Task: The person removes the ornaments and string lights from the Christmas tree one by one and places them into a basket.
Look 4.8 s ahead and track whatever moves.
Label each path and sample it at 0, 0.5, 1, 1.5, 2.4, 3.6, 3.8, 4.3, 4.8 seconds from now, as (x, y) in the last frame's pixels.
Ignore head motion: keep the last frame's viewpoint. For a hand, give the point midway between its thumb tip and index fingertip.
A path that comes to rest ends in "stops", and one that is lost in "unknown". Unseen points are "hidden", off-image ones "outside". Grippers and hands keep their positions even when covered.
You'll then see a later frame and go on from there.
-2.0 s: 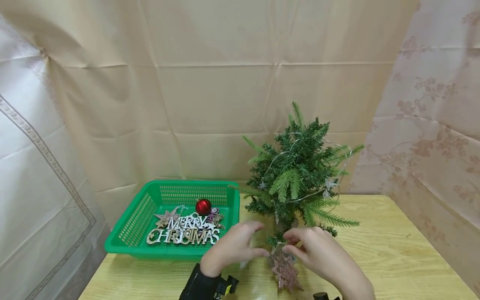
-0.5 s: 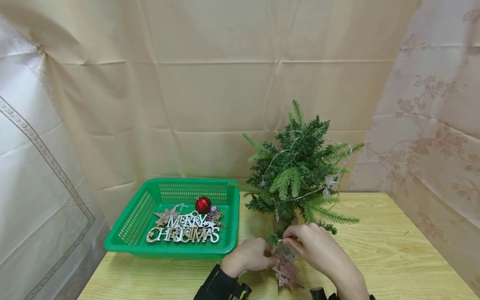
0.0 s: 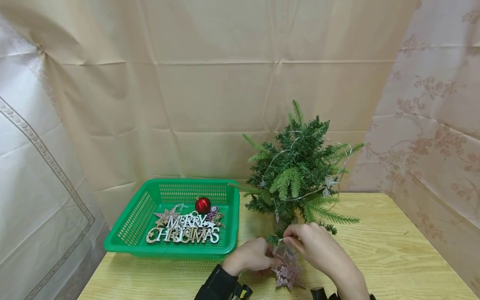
pink glitter star ornament: (288, 271) (283, 267) (279, 264) (276, 259) (263, 255) (253, 252) (252, 251) (247, 244) (222, 222)
left hand: (277, 265) (274, 260) (268, 256) (265, 250) (253, 247) (243, 243) (242, 242) (234, 236) (208, 222)
right hand: (284, 240) (284, 240) (284, 237) (283, 234) (279, 235) (278, 236) (277, 235) (269, 238) (252, 248)

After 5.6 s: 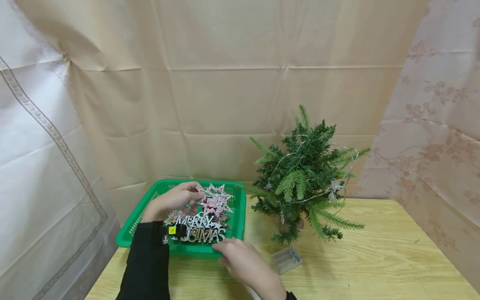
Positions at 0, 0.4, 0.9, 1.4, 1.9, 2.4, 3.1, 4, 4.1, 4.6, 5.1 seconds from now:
pink glitter star ornament: (217, 200) (217, 215) (216, 223) (216, 225) stops
left hand: (205, 196) (208, 205) (207, 216) (209, 222) (210, 220) (212, 219) (226, 209) (238, 210) (240, 211) (247, 215) (255, 217)
right hand: (217, 254) (216, 255) (215, 255) (215, 254) (215, 254) (215, 254) (220, 251) (257, 234) (263, 232) (293, 226) (332, 213)

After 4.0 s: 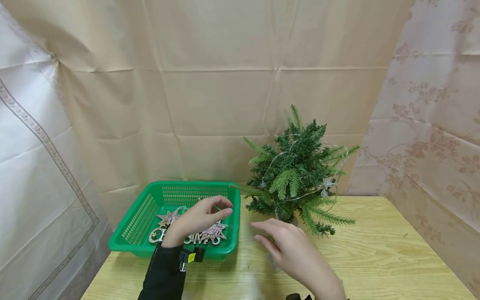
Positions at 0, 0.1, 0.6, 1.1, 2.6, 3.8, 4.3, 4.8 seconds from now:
left hand: (233, 210) (235, 211) (242, 214) (250, 216) (278, 207) (278, 208) (275, 207) (268, 210)
right hand: (253, 232) (257, 230) (287, 223) (325, 209) (343, 177) (342, 164) (346, 158) (342, 162)

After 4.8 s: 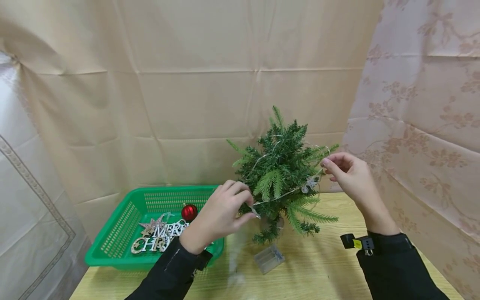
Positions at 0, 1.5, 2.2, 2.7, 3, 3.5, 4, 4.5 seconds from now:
left hand: (254, 212) (241, 183) (243, 176) (239, 177) (240, 184) (249, 174) (256, 173) (253, 173)
right hand: (324, 161) (328, 158) (328, 155) (329, 153) (326, 151) (324, 153) (323, 157) (319, 162)

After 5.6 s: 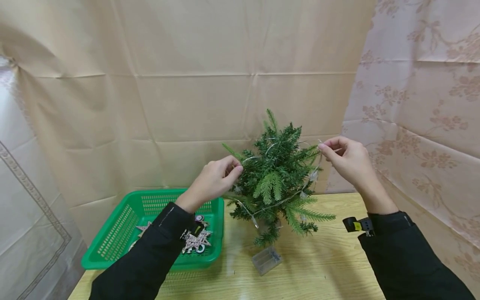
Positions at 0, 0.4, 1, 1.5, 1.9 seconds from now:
left hand: (242, 170) (243, 163) (240, 145) (243, 143) (246, 145)
right hand: (321, 148) (318, 152) (324, 139) (314, 137) (307, 149)

